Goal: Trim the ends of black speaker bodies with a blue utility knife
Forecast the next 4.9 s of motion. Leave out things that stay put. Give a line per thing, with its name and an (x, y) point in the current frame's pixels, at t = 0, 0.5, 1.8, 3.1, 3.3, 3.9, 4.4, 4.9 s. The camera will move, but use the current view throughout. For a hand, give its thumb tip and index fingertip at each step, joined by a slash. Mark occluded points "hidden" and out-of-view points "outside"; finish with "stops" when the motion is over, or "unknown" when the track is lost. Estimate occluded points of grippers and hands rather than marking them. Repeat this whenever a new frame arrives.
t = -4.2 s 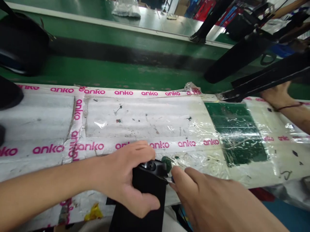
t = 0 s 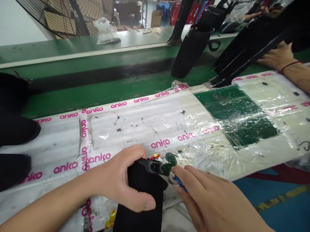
blue utility knife: (178, 182) (169, 182) (163, 181) (161, 183) (161, 185) (161, 184) (168, 177) (170, 183)
black speaker body: (143, 198) (142, 197) (128, 204) (135, 196) (135, 195) (138, 194) (144, 201) (144, 200)
left hand: (153, 209)/(141, 169) (151, 208)/(140, 168) (145, 210)/(136, 164) (129, 227)/(134, 164) (132, 226)/(133, 164) (144, 209)/(135, 167) (152, 200)/(141, 170) (161, 208)/(142, 170)
right hand: (182, 180)/(170, 175) (181, 181)/(166, 171) (159, 187)/(157, 171) (169, 180)/(158, 170) (171, 183)/(159, 173) (180, 188)/(159, 174) (190, 189)/(177, 186) (179, 182)/(164, 173)

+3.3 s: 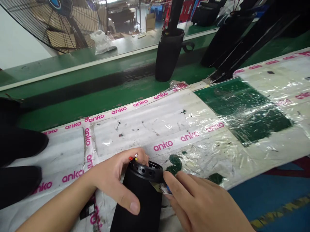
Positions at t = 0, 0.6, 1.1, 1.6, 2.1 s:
blue utility knife: (166, 189) (167, 189) (174, 181) (175, 187) (174, 184)
black speaker body: (139, 202) (141, 201) (149, 207) (149, 206) (149, 201)
left hand: outside/(137, 170) (148, 216)/(138, 173) (157, 207)/(144, 175) (166, 214)/(146, 175) (164, 215)/(145, 177)
right hand: (176, 187)/(163, 177) (187, 192)/(164, 178) (199, 193)/(184, 190) (185, 186)/(169, 178) (195, 187)/(174, 181)

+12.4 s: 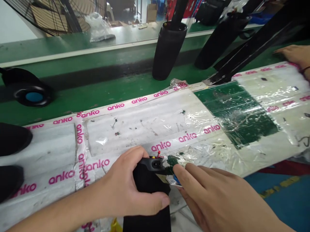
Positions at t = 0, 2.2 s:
blue utility knife: (176, 180) (188, 201)
black speaker body: (148, 198) (139, 215)
left hand: (165, 198)/(146, 172) (156, 218)/(141, 173)
right hand: (194, 184)/(174, 175) (191, 199)/(177, 189)

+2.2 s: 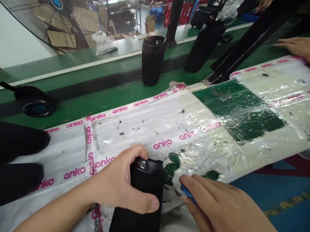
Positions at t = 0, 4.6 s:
black speaker body: (140, 200) (84, 98)
left hand: (156, 203)/(142, 166) (93, 59)/(87, 53)

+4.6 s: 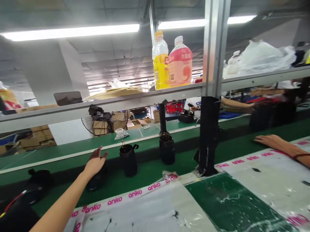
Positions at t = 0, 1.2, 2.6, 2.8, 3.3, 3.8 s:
black speaker body: (95, 179) (85, 186) stops
left hand: (111, 154)/(109, 149) outside outside outside outside outside

